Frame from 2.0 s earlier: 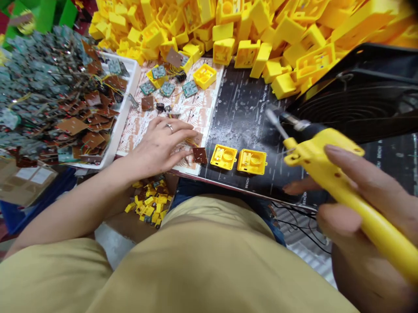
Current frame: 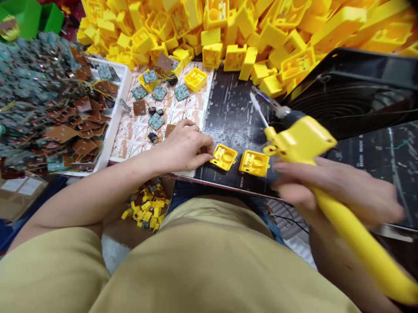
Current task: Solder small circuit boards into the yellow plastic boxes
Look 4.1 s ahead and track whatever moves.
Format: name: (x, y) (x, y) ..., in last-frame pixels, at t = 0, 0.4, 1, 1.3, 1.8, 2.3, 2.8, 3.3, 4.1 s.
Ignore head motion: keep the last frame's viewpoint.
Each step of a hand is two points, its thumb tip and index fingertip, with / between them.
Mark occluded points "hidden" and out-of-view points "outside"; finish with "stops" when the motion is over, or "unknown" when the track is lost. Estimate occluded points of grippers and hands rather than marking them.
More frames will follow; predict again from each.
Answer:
yellow soldering gun: (313, 174) (310, 211) (283, 208) (299, 210) (286, 208) (325, 180) (300, 166) (283, 154) (246, 152)
yellow plastic box: (223, 157) (224, 158) (226, 156) (225, 157) (225, 156) (224, 157) (226, 158) (208, 182) hidden
yellow plastic box: (254, 163) (254, 163) (254, 163) (254, 163) (254, 163) (254, 163) (256, 165) (250, 162) (216, 162)
left hand: (208, 155)/(208, 159) (206, 159)/(205, 161) (208, 160)/(208, 161) (208, 160)/(207, 161) (206, 159)/(207, 160) (207, 159)/(206, 159) (206, 157)/(206, 158) (203, 190)/(219, 176) (161, 145)/(168, 144)
right hand: (264, 190)/(268, 172) (286, 213)/(292, 194) (282, 220)/(287, 203) (288, 220)/(292, 211) (273, 213)/(285, 210) (280, 190)/(279, 172) (266, 174)/(268, 169) (253, 173)/(254, 160) (221, 175)/(223, 160)

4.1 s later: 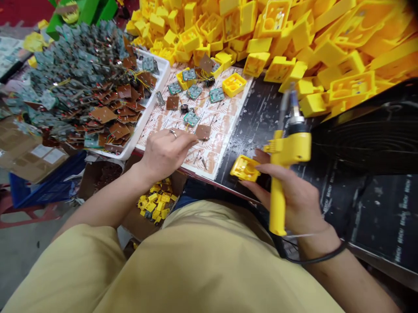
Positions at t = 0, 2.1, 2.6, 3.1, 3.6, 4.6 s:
yellow soldering gun: (281, 165) hidden (341, 230) hidden hidden hidden
small wired circuit board: (203, 132) hidden hidden (209, 163) stops
left hand: (191, 141)/(195, 141) (225, 160)/(225, 163) (227, 159)/(225, 162) (234, 164)/(231, 142) (228, 161)/(224, 165) (225, 167)/(222, 171)

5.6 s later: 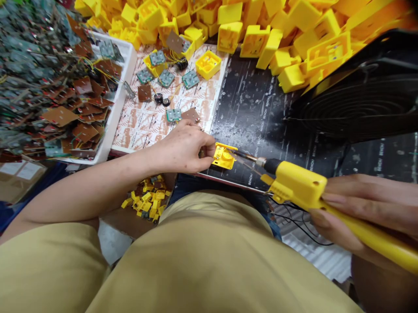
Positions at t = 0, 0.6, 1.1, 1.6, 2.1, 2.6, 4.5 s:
yellow soldering gun: (320, 204) (359, 173) (320, 152) (238, 94) (277, 90) (294, 55) (355, 217)
yellow plastic box: (208, 64) (209, 60) (233, 114) (224, 115) (227, 131) (226, 131) (240, 154)
small wired circuit board: (190, 116) (190, 116) (192, 117) (193, 119) (215, 102) (230, 101) hidden
left hand: (207, 158)/(206, 161) (215, 77)/(210, 62) (233, 79)/(225, 92) (184, 122)/(174, 131) (206, 116)/(201, 123) (194, 130)/(206, 113) (226, 145)/(225, 148)
right hand: (298, 206)/(306, 195) (321, 172)/(383, 148) (284, 166)/(279, 158) (214, 123)/(229, 105) (232, 134)/(230, 113) (243, 104)/(237, 96) (323, 211)/(362, 183)

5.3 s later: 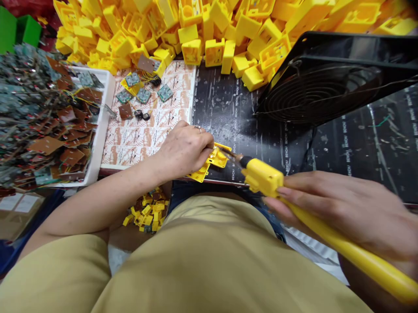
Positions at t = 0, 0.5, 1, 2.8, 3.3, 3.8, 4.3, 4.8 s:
yellow soldering gun: (287, 198) (303, 192) (299, 196) hidden hidden hidden (227, 92) (216, 92)
yellow plastic box: hidden hidden hidden (241, 60) (230, 104) (209, 120) (213, 107) (209, 112)
small wired circuit board: hidden hidden hidden (184, 137) (184, 137) (184, 137) (183, 139) (161, 141)
left hand: (209, 147)/(205, 150) (207, 149)/(205, 150) (202, 152)/(203, 155) (235, 92)/(235, 93) (228, 106)/(227, 102) (172, 106)/(173, 112) (167, 136)/(181, 131) (158, 139)/(169, 139)
right hand: (271, 198)/(280, 201) (286, 192)/(292, 179) (279, 199)/(288, 175) unknown

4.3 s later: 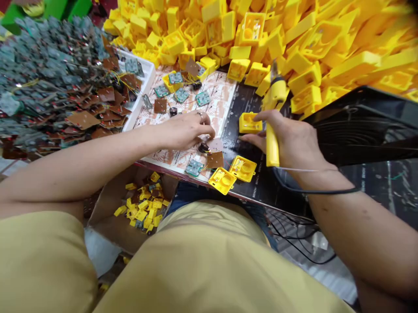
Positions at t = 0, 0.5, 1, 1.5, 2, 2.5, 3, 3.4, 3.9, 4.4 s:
yellow soldering gun: (273, 113) (258, 110) (249, 120) (282, 147) (288, 163) (295, 181) (302, 202) (317, 203) (307, 201) (311, 201)
yellow plastic box: (250, 123) (241, 126) (233, 133) (239, 153) stops
small wired circuit board: (214, 145) (200, 142) (203, 151) (217, 151) (215, 153) hidden hidden hidden hidden hidden
left hand: (197, 138)/(209, 136) (193, 139)/(200, 142) (197, 146)/(200, 151) (221, 141)/(226, 144) (219, 144)/(218, 147) (222, 149)/(221, 152) stops
right hand: (245, 136)/(253, 120) (234, 133)/(241, 116) (228, 144)/(228, 125) (248, 163)/(252, 146) unknown

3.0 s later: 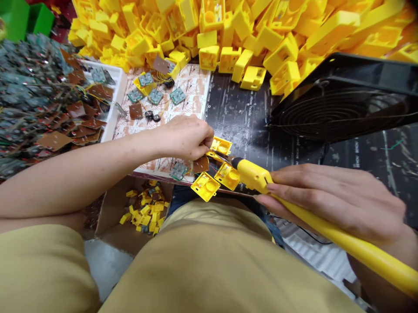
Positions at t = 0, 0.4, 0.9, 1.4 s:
yellow soldering gun: (278, 193) (291, 193) (280, 192) (284, 192)
right hand: (260, 194)/(272, 197) (274, 193)/(286, 197) (267, 194)/(278, 197) (267, 190)/(278, 196)

